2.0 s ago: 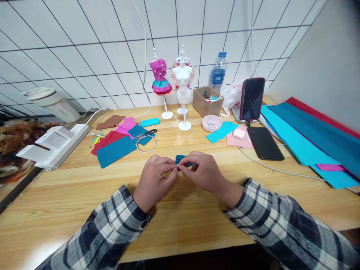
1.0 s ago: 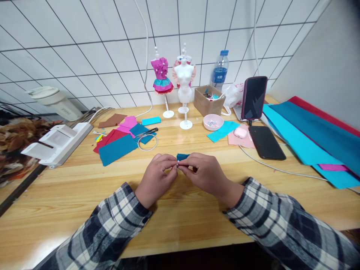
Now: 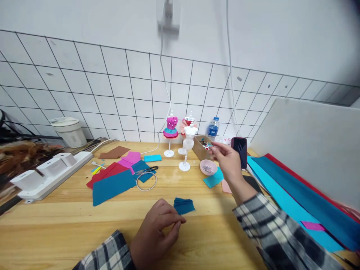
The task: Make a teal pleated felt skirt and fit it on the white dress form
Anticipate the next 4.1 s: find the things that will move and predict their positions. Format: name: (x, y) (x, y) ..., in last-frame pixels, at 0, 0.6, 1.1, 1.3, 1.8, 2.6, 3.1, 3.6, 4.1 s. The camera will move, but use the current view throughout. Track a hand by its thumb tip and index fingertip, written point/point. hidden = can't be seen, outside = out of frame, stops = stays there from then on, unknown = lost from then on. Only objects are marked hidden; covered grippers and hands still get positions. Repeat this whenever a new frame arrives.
left hand: (177, 220)/(186, 223) (178, 221)/(187, 222) (176, 213)/(185, 213) (174, 211)/(183, 210) (173, 210)/(182, 211) (178, 214)/(183, 218) (188, 222)/(193, 204) (185, 223)/(191, 211) (207, 224)/(204, 216)
right hand: (212, 147)/(211, 144) (213, 138)/(211, 136) (215, 141)/(210, 137) (196, 182)/(192, 180) (182, 208)/(179, 203) (183, 211)/(182, 213) (203, 199)/(200, 200) (206, 192)/(203, 190) (215, 197)/(206, 195)

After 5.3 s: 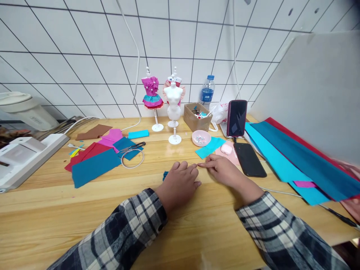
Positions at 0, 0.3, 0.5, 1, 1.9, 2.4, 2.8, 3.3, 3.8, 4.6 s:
thin white tape roll: (132, 157) (132, 157) (132, 157) (131, 159) (163, 181) (164, 180) (163, 186) (166, 192) (149, 183) (151, 182)
left hand: (200, 183)/(196, 176) (199, 182)/(196, 176) (187, 172)/(187, 168) (131, 169)/(130, 170) (161, 198)/(175, 191) (161, 199)/(175, 195) (162, 201)/(174, 196) (161, 208)/(174, 202) (155, 196)/(165, 191) (161, 190)/(165, 189)
right hand: (209, 166)/(197, 165) (212, 165)/(201, 164) (211, 162)/(203, 160) (187, 170)/(179, 166) (171, 193)/(167, 179) (170, 189)/(171, 176) (176, 186)/(165, 175) (176, 178)/(168, 179) (161, 186)/(163, 175) (166, 183)/(164, 183)

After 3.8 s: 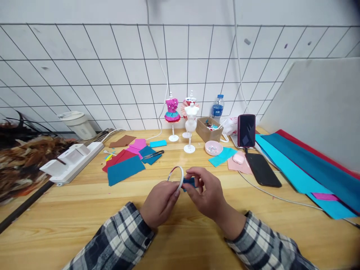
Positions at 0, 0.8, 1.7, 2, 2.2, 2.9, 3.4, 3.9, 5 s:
thin white tape roll: (176, 178) (175, 180) (150, 163) (151, 166) stops
left hand: (179, 191)/(186, 189) (182, 188)/(184, 189) (158, 170)/(155, 167) (178, 182)/(178, 190) (183, 189)/(182, 196) (181, 187)/(186, 190) (183, 192)/(184, 194) (181, 188)/(181, 193) (179, 189)/(178, 195)
right hand: (185, 181)/(186, 173) (187, 182)/(185, 182) (190, 180)/(190, 181) (185, 188)/(185, 189) (184, 190)/(184, 190) (188, 187)/(184, 186) (187, 189)/(186, 192) (185, 188)/(181, 189) (184, 191)/(179, 189)

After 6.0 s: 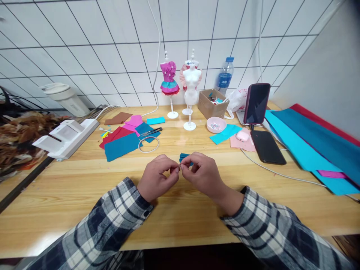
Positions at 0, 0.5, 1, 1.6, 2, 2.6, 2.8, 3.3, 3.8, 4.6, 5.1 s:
left hand: (177, 168)/(179, 172) (178, 172)/(183, 176) (181, 174)/(184, 178) (178, 171)/(183, 173) (177, 169)/(182, 172) (178, 166)/(178, 170) (180, 168)/(181, 171) (204, 182)/(198, 175) (215, 179)/(208, 168) (216, 172)/(211, 164) (182, 153)/(183, 151)
right hand: (183, 168)/(181, 168) (220, 115)/(218, 116) (220, 98)/(218, 98) (185, 154)/(181, 154) (179, 166)/(180, 165) (182, 166)/(179, 165) (183, 167)/(181, 167) (215, 153)/(211, 155) (216, 153)/(211, 155) (223, 152)/(213, 152) (225, 147)/(218, 146)

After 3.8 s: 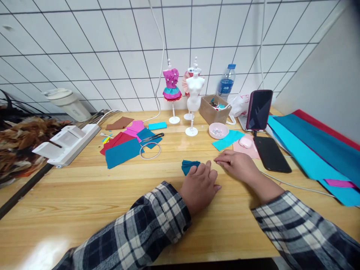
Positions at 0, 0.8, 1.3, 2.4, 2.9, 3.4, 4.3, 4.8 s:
thin white tape roll: (150, 150) (150, 150) (150, 150) (175, 162) (173, 164) (171, 164) (184, 171) (184, 172)
left hand: (219, 187)/(212, 176) (220, 180)/(214, 172) (185, 160)/(186, 159) (180, 178)/(186, 173) (179, 177)/(185, 171) (178, 176)/(182, 172) (178, 179)/(180, 182) (178, 177)/(179, 183)
right hand: (219, 160)/(214, 162) (226, 159)/(216, 158) (229, 154)/(221, 153) (179, 175)/(181, 165) (182, 175)/(181, 166) (185, 171)/(186, 159) (189, 178)/(181, 181) (189, 180)/(179, 182)

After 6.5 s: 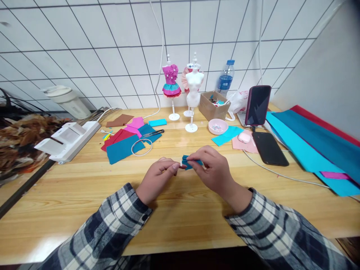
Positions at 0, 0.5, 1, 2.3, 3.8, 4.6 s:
right hand: (191, 160)/(188, 159) (186, 168)/(185, 169) (184, 168)/(180, 170) stops

